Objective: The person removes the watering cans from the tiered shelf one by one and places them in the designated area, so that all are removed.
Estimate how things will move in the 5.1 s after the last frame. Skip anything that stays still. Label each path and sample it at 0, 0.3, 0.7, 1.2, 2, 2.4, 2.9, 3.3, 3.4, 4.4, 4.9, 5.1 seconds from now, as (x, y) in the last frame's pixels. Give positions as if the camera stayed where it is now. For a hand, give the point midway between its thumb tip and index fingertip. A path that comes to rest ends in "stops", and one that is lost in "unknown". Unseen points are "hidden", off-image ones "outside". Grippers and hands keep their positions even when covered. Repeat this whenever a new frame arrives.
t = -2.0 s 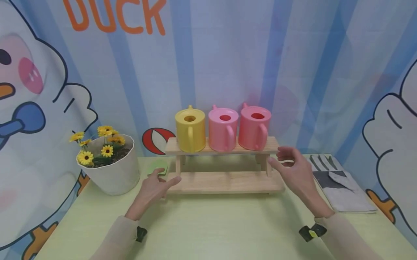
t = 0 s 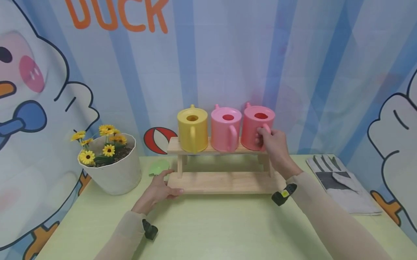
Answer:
coral pink watering can: (257, 128) (257, 128) (257, 128) (259, 128) (266, 138) (269, 149) (275, 163) (279, 176) (279, 180) (281, 208) (280, 212) (279, 212)
right hand: (253, 129) (254, 131) (257, 133) (261, 134) (271, 146) (275, 157) (281, 173) (285, 186) (286, 189) (287, 217) (286, 222) (285, 222)

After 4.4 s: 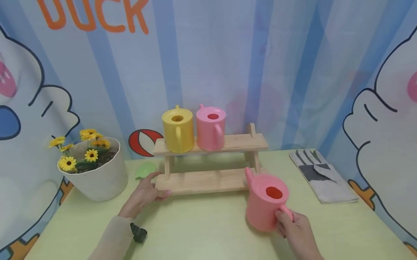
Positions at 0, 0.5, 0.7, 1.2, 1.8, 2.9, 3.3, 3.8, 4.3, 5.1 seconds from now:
coral pink watering can: (267, 202) (266, 205) (265, 206) (265, 208) (266, 210) (264, 213) stops
right hand: (273, 210) (272, 215) (271, 215) (268, 216) (267, 220) (274, 210) (283, 194) (278, 177) (262, 163) (235, 143)

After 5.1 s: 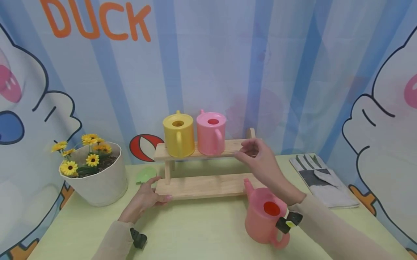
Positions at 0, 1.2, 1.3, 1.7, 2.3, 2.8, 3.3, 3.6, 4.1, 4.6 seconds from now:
right hand: (235, 148) (215, 136) (215, 137) (212, 137) (210, 137) (211, 139) (211, 138) (213, 138) (215, 139) (217, 139)

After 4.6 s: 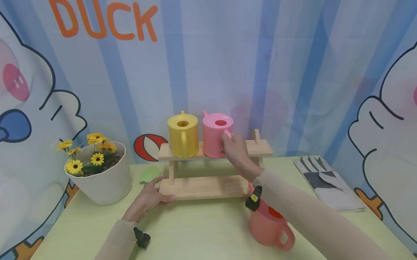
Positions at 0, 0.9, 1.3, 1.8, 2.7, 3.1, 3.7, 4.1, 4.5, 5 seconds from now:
light pink watering can: (218, 135) (221, 140) (225, 146) (228, 158) (228, 188) (230, 201) (232, 215) (233, 218) stops
right hand: (222, 140) (226, 147) (230, 154) (234, 166) (233, 195) (233, 209) (234, 221) (235, 225) (233, 227) (232, 228)

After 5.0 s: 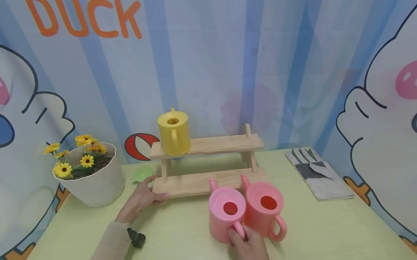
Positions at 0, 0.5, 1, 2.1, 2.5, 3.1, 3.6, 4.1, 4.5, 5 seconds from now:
right hand: (226, 222) (231, 225) (237, 215) (218, 166) (202, 155) (180, 143) (175, 142) (170, 144) (169, 144) (170, 139)

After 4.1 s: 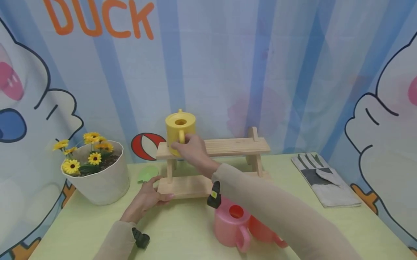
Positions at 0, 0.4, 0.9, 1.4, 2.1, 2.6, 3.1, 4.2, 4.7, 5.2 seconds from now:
yellow watering can: (180, 133) (181, 133) (182, 134) (185, 133) (188, 133) (190, 137) (191, 149) (189, 192) (187, 209) (189, 214)
right hand: (177, 144) (176, 144) (177, 140) (183, 138) (188, 141) (191, 147) (194, 160) (192, 206) (188, 223) (189, 228)

